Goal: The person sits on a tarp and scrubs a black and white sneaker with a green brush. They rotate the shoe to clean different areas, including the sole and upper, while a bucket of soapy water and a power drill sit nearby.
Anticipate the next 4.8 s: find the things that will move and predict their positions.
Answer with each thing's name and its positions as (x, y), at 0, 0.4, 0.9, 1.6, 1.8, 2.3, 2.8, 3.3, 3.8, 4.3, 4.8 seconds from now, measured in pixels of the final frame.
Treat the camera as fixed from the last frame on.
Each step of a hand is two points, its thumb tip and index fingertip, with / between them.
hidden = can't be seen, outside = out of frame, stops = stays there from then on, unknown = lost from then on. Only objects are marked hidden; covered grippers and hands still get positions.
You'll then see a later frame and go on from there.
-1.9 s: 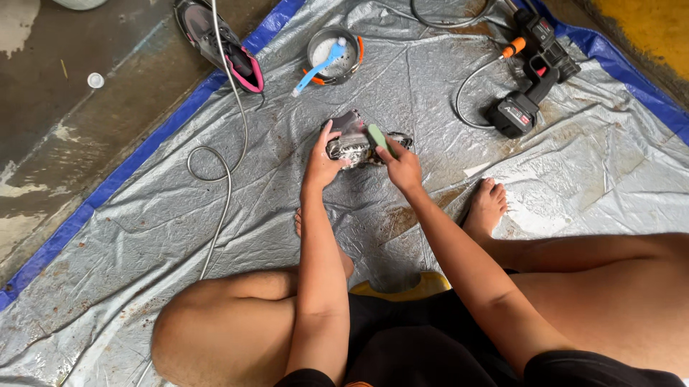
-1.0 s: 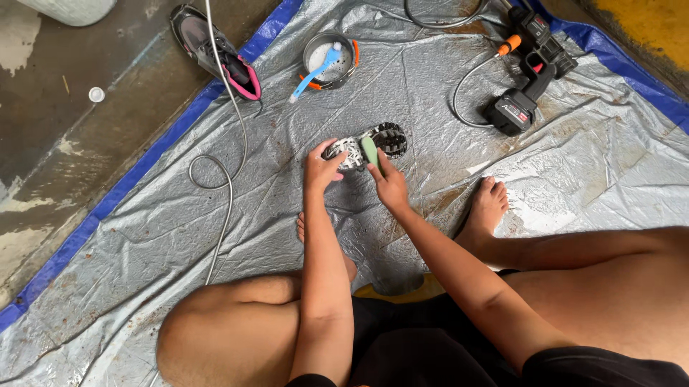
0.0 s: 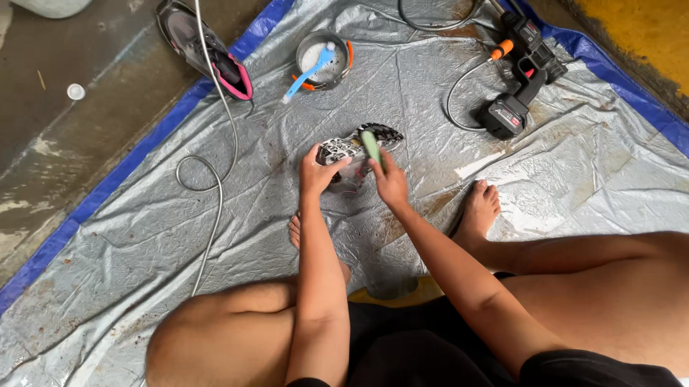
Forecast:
green scrub brush: (371, 146) (369, 147) (374, 142) (365, 145) (370, 146) (356, 153) (351, 154) (340, 147) (345, 137) (340, 137) (324, 156)
left hand: (349, 162)/(330, 147) (345, 155)/(330, 158) (342, 159)/(327, 164) (359, 160)/(335, 145) (353, 172)/(334, 136) (351, 173)/(333, 141) (352, 174)/(330, 143) (347, 169)/(324, 146) stops
right hand: (364, 160)/(372, 150) (362, 161)/(371, 148) (373, 155)/(379, 142) (361, 158)/(366, 147) (375, 156)/(376, 148) (357, 169)/(358, 153) (354, 168)/(354, 155) (345, 161)/(346, 145) (353, 149)/(350, 134) (349, 143)/(345, 131) (331, 159)/(326, 146)

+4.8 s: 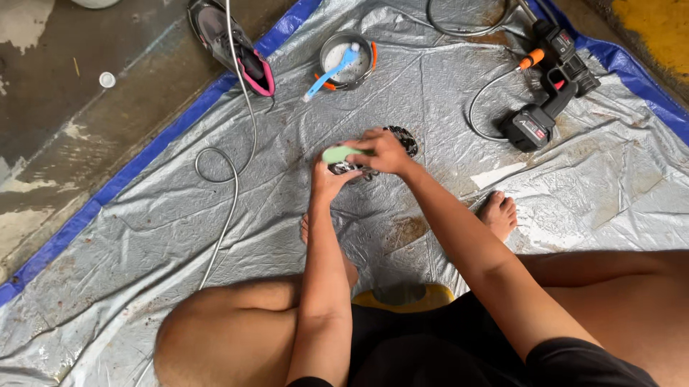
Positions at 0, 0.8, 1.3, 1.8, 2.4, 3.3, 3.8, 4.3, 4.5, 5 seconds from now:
black and white soapy sneaker: (371, 153) (373, 148) (374, 146) (375, 147) (375, 146) (375, 151) (377, 146) (381, 145) stops
green scrub brush: (340, 155) (355, 164) (348, 165) (369, 161) (370, 158) (351, 164) (338, 139) (339, 139) (338, 139) (343, 133)
left hand: (363, 173)/(340, 146) (364, 173)/(340, 143) (362, 172)/(340, 142) (361, 171)/(337, 142) (365, 173)/(340, 143) (350, 171)/(343, 142) (354, 163)/(350, 154) (355, 162)/(349, 153) (355, 164)/(348, 153) (355, 171)/(340, 141)
right hand: (347, 159)/(343, 145) (362, 170)/(358, 155) (357, 169)/(354, 153) (375, 168)/(373, 154) (380, 163)/(378, 148) (356, 187)/(355, 166) (340, 154)/(340, 139) (341, 156)/(341, 140) (340, 156)/(340, 139) (346, 147)/(345, 133)

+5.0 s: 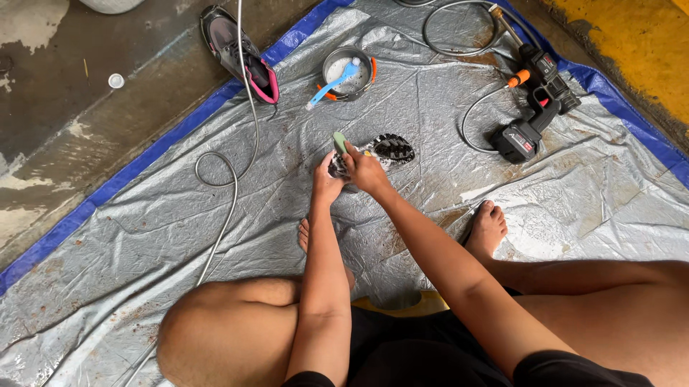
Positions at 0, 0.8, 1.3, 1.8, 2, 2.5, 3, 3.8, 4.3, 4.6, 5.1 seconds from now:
black and white soapy sneaker: (377, 152) (374, 153) (370, 151) (372, 154) (372, 153) (366, 158) (368, 157) (368, 158) (375, 156) (376, 157) (394, 154)
green scrub brush: (341, 144) (347, 142) (353, 152) (351, 165) (346, 151) (348, 148) (347, 158) (382, 157) (397, 152) (394, 154) (401, 143)
left hand: (352, 180)/(338, 152) (356, 178)/(339, 153) (355, 174)/(335, 149) (352, 177)/(335, 152) (355, 179)/(335, 156) (356, 176)/(334, 154) (358, 178)/(337, 155) (356, 178)/(334, 149) (363, 178)/(340, 145) (361, 177)/(350, 147) (402, 170)/(373, 153)
right hand: (344, 156)/(343, 144) (351, 151)/(351, 143) (358, 163)/(357, 152) (357, 184)/(362, 161) (356, 165)/(354, 148) (359, 159)/(357, 145) (359, 169)/(356, 157) (387, 168)/(388, 156) (403, 164)/(404, 162) (396, 165)/(396, 171) (401, 155)/(404, 161)

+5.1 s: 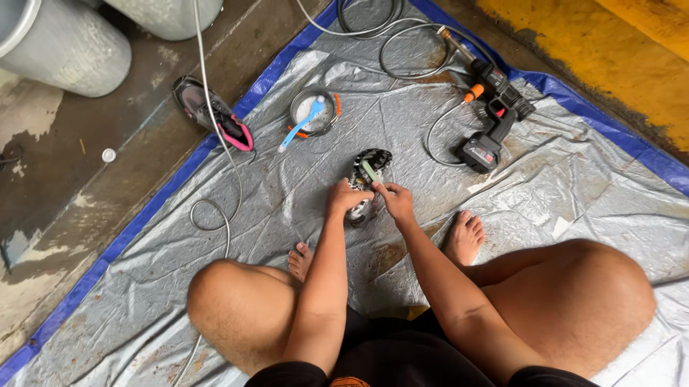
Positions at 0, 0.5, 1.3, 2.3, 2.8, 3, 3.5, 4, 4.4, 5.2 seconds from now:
black and white soapy sneaker: (365, 183) (372, 177) (378, 179) (381, 190) (357, 182) (352, 182) (347, 188) (353, 184) (360, 195) (363, 199)
green scrub brush: (370, 172) (382, 174) (383, 191) (404, 186) (384, 175) (385, 174) (347, 126) (344, 122) (356, 154) (355, 165)
left hand: (372, 198)/(347, 183) (387, 197)/(353, 183) (394, 205)/(362, 189) (379, 186)/(362, 180) (354, 181)/(336, 181) (347, 170)/(338, 173) (340, 169)/(330, 172) (349, 170)/(333, 165) (362, 181)/(343, 165) (361, 187)/(343, 160)
right hand: (372, 183)/(376, 187) (384, 184)/(391, 181) (390, 194)/(387, 182) (385, 197)/(393, 209) (368, 197)/(373, 189) (374, 190)/(380, 195) (351, 134)/(353, 121) (361, 123)/(359, 122) (362, 155)/(374, 152) (357, 160)/(372, 161)

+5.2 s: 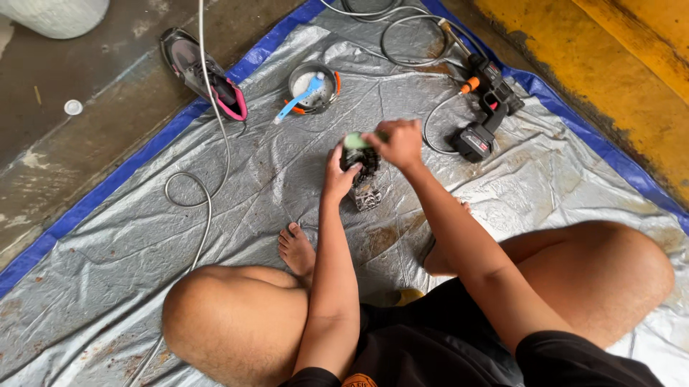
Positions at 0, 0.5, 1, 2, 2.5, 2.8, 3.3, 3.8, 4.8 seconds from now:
black and white soapy sneaker: (364, 177) (366, 177) (367, 178) (353, 177) (349, 176) (345, 176) (343, 176) (343, 172) (350, 174)
green scrub brush: (360, 141) (348, 145) (346, 154) (366, 141) (351, 143) (357, 152) (362, 164) (362, 172) (346, 152)
left hand: (362, 165)/(345, 137) (362, 169)/(350, 147) (369, 163)/(355, 146) (352, 162)/(338, 139) (344, 160)/(333, 137) (336, 161)/(326, 138) (331, 159)/(321, 137) (330, 158)/(320, 136) (349, 154)/(335, 134)
right hand: (362, 135)/(376, 138) (343, 140)/(370, 138) (338, 150)/(360, 136) (366, 136)/(384, 146) (351, 137)/(358, 154) (358, 148)/(368, 169) (359, 158)/(359, 173) (363, 169)/(364, 192) (340, 148)/(365, 145)

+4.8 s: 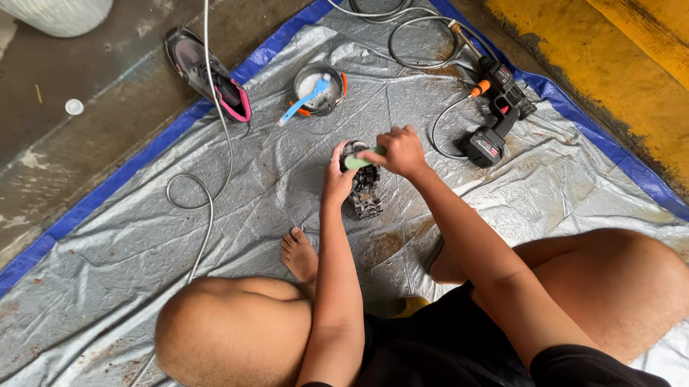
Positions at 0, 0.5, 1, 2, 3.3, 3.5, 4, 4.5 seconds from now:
black and white soapy sneaker: (364, 182) (367, 180) (369, 179) (368, 180) (365, 179) (366, 167) (370, 171) (365, 174)
green scrub brush: (361, 159) (359, 162) (363, 158) (361, 163) (380, 145) (381, 128) (377, 139) (367, 138)
left hand: (363, 162)/(350, 140) (366, 167)/(350, 137) (367, 169)/(352, 138) (369, 165)/(354, 136) (363, 169)/(347, 142) (366, 139)/(343, 130) (362, 138)/(347, 131) (361, 149)/(351, 128)
right hand: (356, 155)/(381, 153) (355, 158)/(380, 151) (358, 152)/(385, 148) (360, 162)/(381, 153) (382, 147)/(401, 143) (386, 129)/(402, 137) (383, 136)/(398, 137) (373, 134)/(388, 132)

